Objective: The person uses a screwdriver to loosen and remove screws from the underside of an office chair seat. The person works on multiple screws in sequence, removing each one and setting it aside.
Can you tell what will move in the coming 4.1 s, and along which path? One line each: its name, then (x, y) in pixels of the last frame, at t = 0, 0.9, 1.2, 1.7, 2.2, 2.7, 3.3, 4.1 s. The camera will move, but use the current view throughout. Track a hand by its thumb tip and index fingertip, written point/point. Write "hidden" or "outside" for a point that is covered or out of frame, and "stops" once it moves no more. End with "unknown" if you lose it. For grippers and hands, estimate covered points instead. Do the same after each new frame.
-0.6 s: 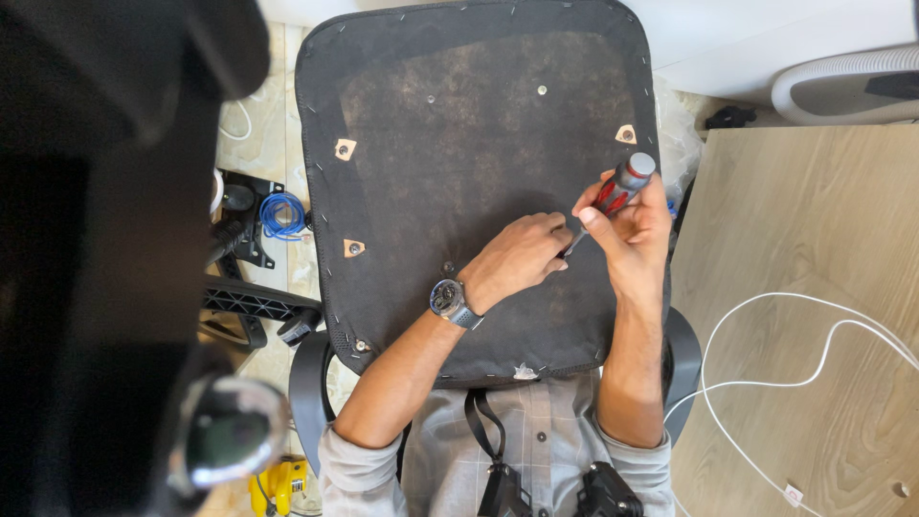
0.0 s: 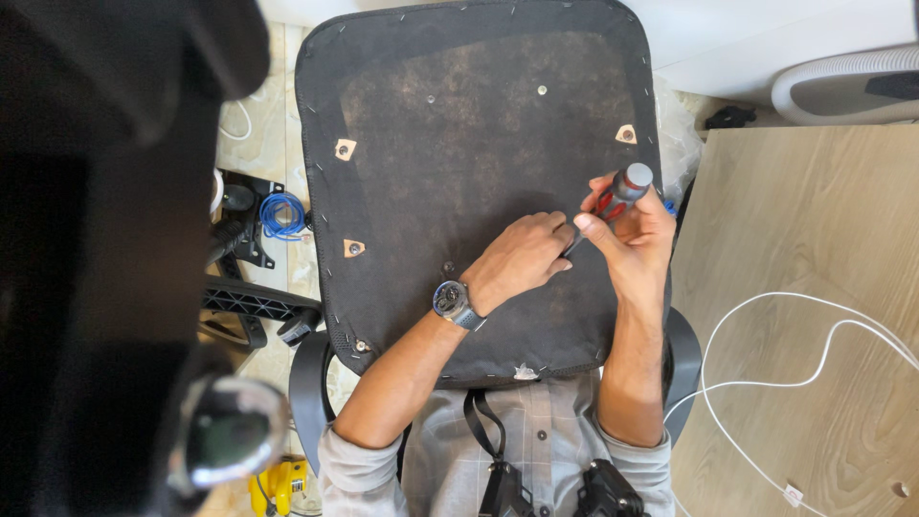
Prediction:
red and black screwdriver: (610, 203) (619, 203) (626, 199) (621, 194) (615, 180) (608, 172) stops
left hand: (568, 270)/(563, 245) (566, 267)/(565, 249) (562, 267)/(558, 252) (562, 268)/(562, 253) (567, 272)/(565, 179) (566, 275)/(543, 174) stops
right hand: (575, 219)/(597, 188) (586, 215)/(619, 174) (592, 209)/(619, 184) (598, 203)/(627, 169) (594, 197)/(619, 150) (589, 186)/(606, 152) (581, 179)/(599, 157) (586, 180)/(608, 143)

